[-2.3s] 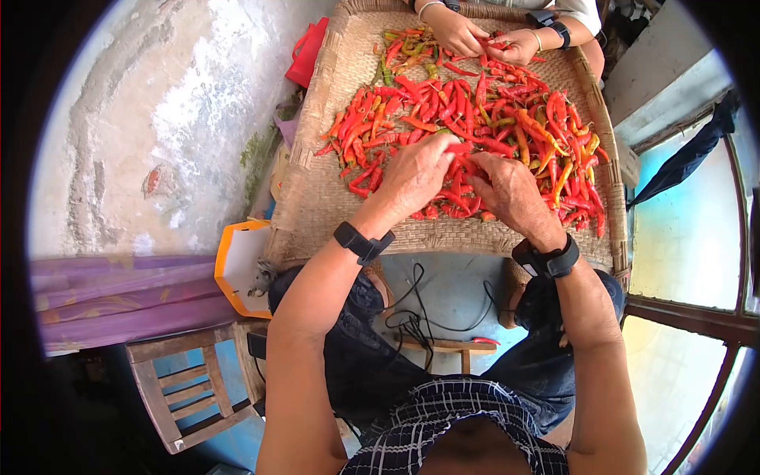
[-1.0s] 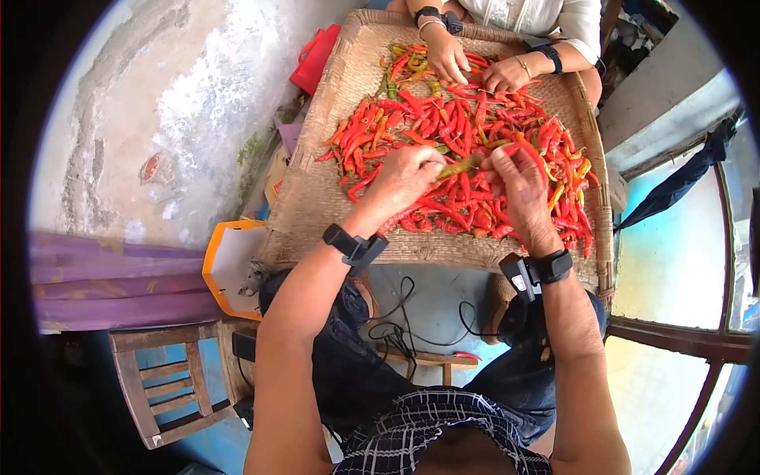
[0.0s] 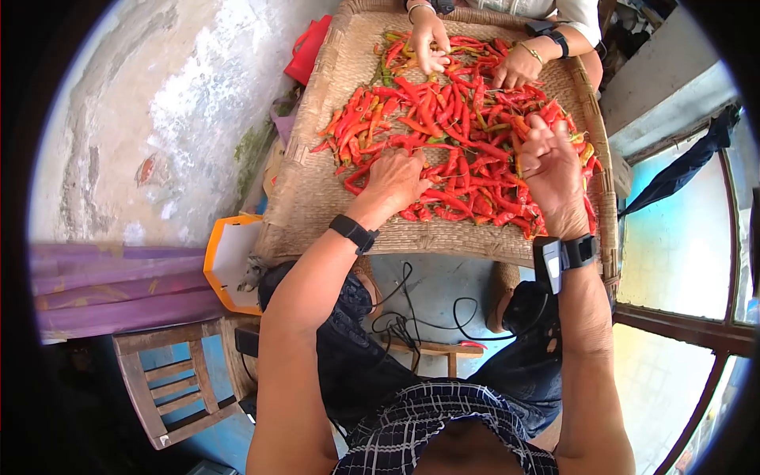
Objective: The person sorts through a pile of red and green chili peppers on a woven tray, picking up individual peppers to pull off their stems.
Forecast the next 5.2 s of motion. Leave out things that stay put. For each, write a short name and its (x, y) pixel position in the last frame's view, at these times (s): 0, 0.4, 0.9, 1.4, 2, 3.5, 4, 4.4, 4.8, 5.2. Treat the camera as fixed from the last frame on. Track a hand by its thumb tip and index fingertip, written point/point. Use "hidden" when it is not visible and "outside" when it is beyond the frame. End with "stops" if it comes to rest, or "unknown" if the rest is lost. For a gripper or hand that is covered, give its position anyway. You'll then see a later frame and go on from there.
orange-red chili pepper: hidden (432, 136) (443, 149) (532, 108) hidden hidden hidden hidden hidden hidden
red chili pepper: hidden hidden hidden hidden hidden hidden (422, 147) (459, 189) hidden hidden
left hand: (425, 180)/(414, 161) (433, 145)/(428, 143) (435, 134)/(436, 134) (433, 141)/(432, 139) (441, 146)/(440, 143) (421, 131)/(426, 125) (427, 163)/(424, 140) (466, 196)/(457, 175) (420, 192)/(411, 167) (425, 191)/(427, 161)
right hand: (561, 121)/(539, 118) (459, 169)/(458, 165) (447, 171)/(444, 184) (548, 114)/(521, 127) (515, 139)/(491, 153) (473, 164)/(486, 172) (531, 136)/(534, 127) (463, 168)/(455, 193) (581, 121)/(554, 113) (455, 210)/(469, 205)

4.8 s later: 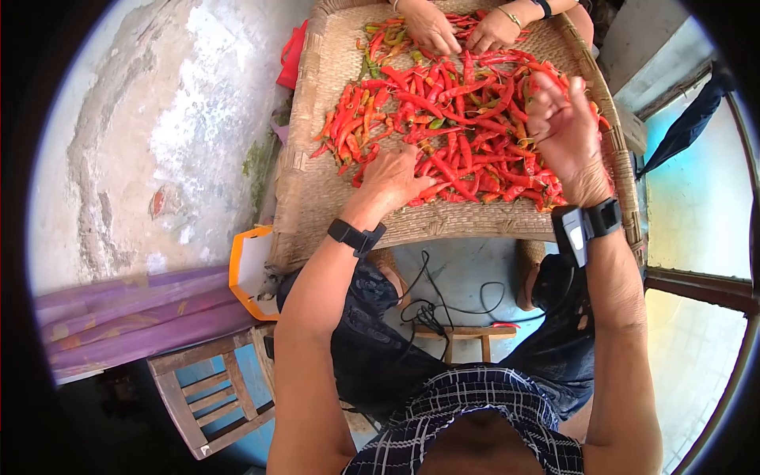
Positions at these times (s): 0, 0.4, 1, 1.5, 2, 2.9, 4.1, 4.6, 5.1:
red chili pepper: hidden (453, 180) (567, 66) hidden hidden hidden hidden hidden hidden
red chili pepper: hidden hidden (423, 143) (441, 145) (419, 155) (425, 145) (461, 117) hidden hidden
red chili pepper: hidden hidden hidden (463, 155) (565, 78) hidden hidden hidden hidden
red chili pepper: hidden hidden hidden hidden hidden (410, 161) hidden (422, 173) hidden
left hand: (422, 178)/(410, 154) (428, 176)/(425, 146) (426, 155)/(425, 142) (432, 157)/(435, 140) (425, 133)/(430, 123) (429, 122)/(427, 117) (429, 113)/(435, 118) (399, 105)/(415, 103) (438, 194)/(443, 161)
right hand: (573, 77)/(542, 74) (460, 191)/(474, 184) (574, 74)/(562, 75) (472, 152)/(478, 143) (552, 81)/(573, 69) (540, 85)/(554, 77) (456, 143)/(458, 165) (436, 180)/(435, 170) (561, 79)/(542, 79)

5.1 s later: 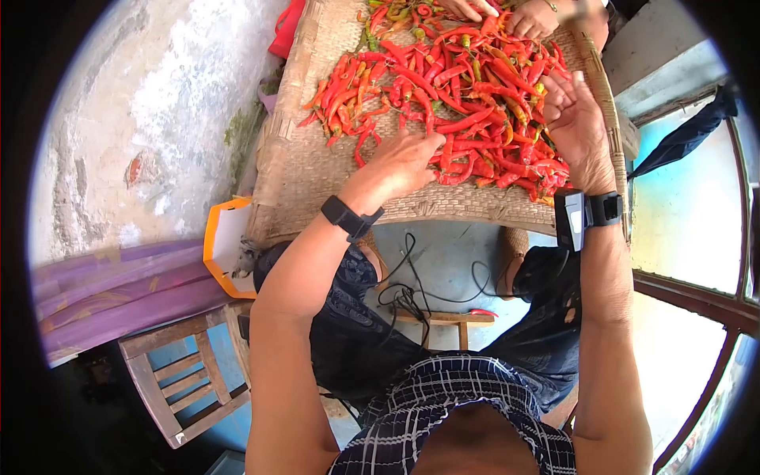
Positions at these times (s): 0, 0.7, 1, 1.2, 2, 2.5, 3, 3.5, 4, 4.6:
red chili pepper: hidden (441, 165) (444, 153) (452, 140) (435, 106) (458, 118) hidden hidden hidden hidden
red chili pepper: hidden hidden hidden hidden hidden hidden (421, 131) (438, 152) hidden hidden
left hand: (431, 173)/(440, 140) (422, 167)/(430, 152) (416, 155)/(424, 150) (428, 153)/(429, 145) (424, 119)/(427, 114) (436, 132)/(441, 124) (414, 87)/(421, 93) (427, 94)/(442, 99) (414, 169)/(405, 164) (371, 143)/(364, 134)
right hand: (572, 73)/(552, 71) (466, 164)/(453, 155) (490, 118)/(492, 116) (546, 87)/(553, 78) (511, 120)/(510, 112) (557, 93)/(575, 67) (508, 135)/(514, 127) (443, 151)/(444, 160) (535, 93)/(516, 97) (517, 102)/(514, 93)

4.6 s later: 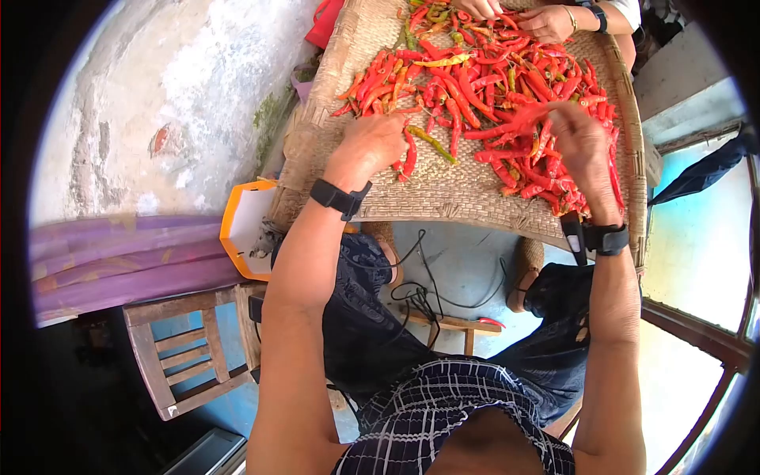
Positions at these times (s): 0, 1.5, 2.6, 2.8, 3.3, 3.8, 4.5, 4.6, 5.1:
long yellow-green chili pepper: (432, 144) hidden (462, 147) (478, 147) (477, 142) (520, 103) (580, 98) stops
red chili pepper: hidden hidden hidden hidden hidden hidden (489, 160) (487, 168) (600, 112)
left hand: (404, 140)/(397, 130) (482, 144)/(483, 139) (462, 142)/(450, 137) (482, 146)/(476, 142) (483, 143)/(477, 137) (479, 136)/(477, 133) (457, 158)/(457, 144) (458, 157)/(455, 148) (463, 158)/(455, 152)
right hand: (551, 117)/(549, 108) (479, 160)/(474, 160) (558, 119)/(560, 115) (585, 109)/(598, 94) (594, 95)/(583, 99) (519, 136)/(517, 141) (507, 166)/(503, 154) (502, 170)/(501, 161) (582, 112)/(600, 85)

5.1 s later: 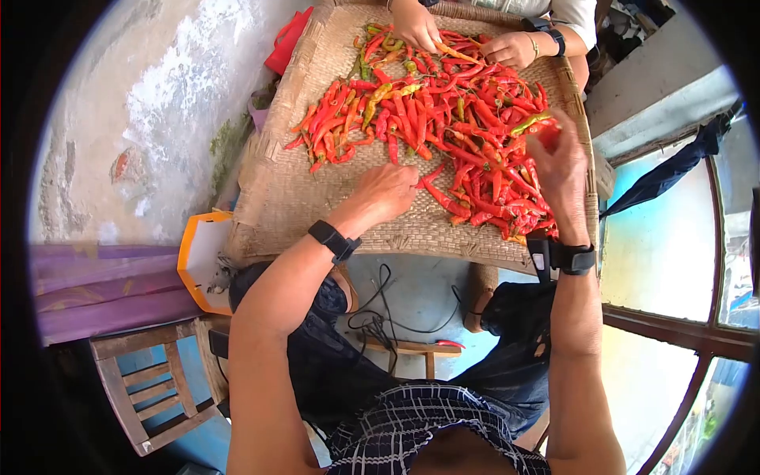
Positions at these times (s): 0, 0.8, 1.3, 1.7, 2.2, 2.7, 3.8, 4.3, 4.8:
red chili pepper: hidden hidden hidden hidden hidden hidden hidden (440, 169) (529, 106)
short yellow chili pepper: hidden hidden hidden (449, 125) (371, 228) stops
left hand: (412, 189)/(404, 184) (429, 201)/(427, 196) (406, 142)/(401, 120) (443, 103)/(420, 79) (405, 168)/(401, 146) (399, 153)/(397, 139) (416, 183)/(414, 151) (425, 205)/(436, 202) (405, 171)/(405, 164)
right hand: (530, 138)/(549, 112) (442, 195)/(442, 187) (568, 133)/(588, 115) (538, 140)/(544, 121) (505, 164)/(508, 151) (469, 200)/(468, 189) (508, 130)/(496, 137) (442, 180)/(448, 162) (556, 113)/(551, 115)

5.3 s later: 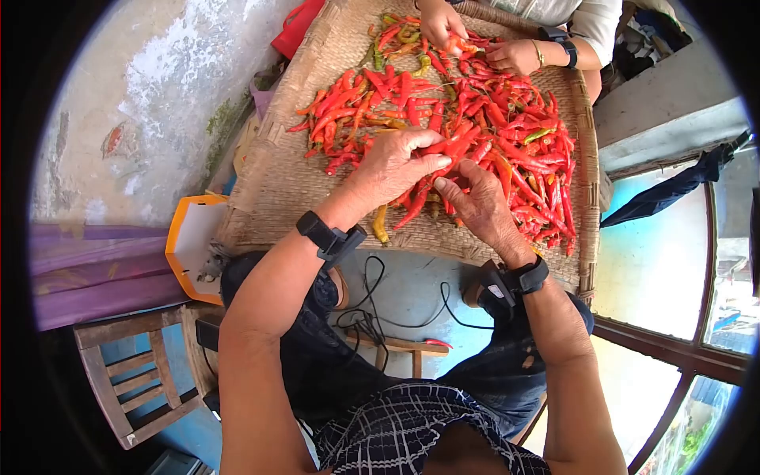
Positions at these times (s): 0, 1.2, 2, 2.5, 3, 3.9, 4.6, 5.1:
red chili pepper: (435, 148) (422, 136) (438, 154) hidden hidden hidden hidden hidden
red chili pepper: (457, 150) (548, 126) hidden hidden hidden hidden hidden hidden
short yellow chili pepper: (380, 222) (380, 222) (380, 222) (380, 222) (399, 222) (431, 222) (565, 143) (565, 143)
left hand: (445, 160)/(431, 150) (431, 143)/(431, 156) (449, 163)/(443, 167) (446, 187)/(439, 178) (391, 199)/(393, 181) (407, 171)/(405, 157) (410, 195)/(406, 179) (443, 173)/(446, 167)
right hand: (438, 184)/(445, 161) (554, 125)/(539, 128) (557, 131)/(550, 140) (482, 160)/(479, 158) (483, 162)/(483, 146) (433, 231)/(426, 231) (456, 192)/(452, 187) (437, 194)/(433, 187)

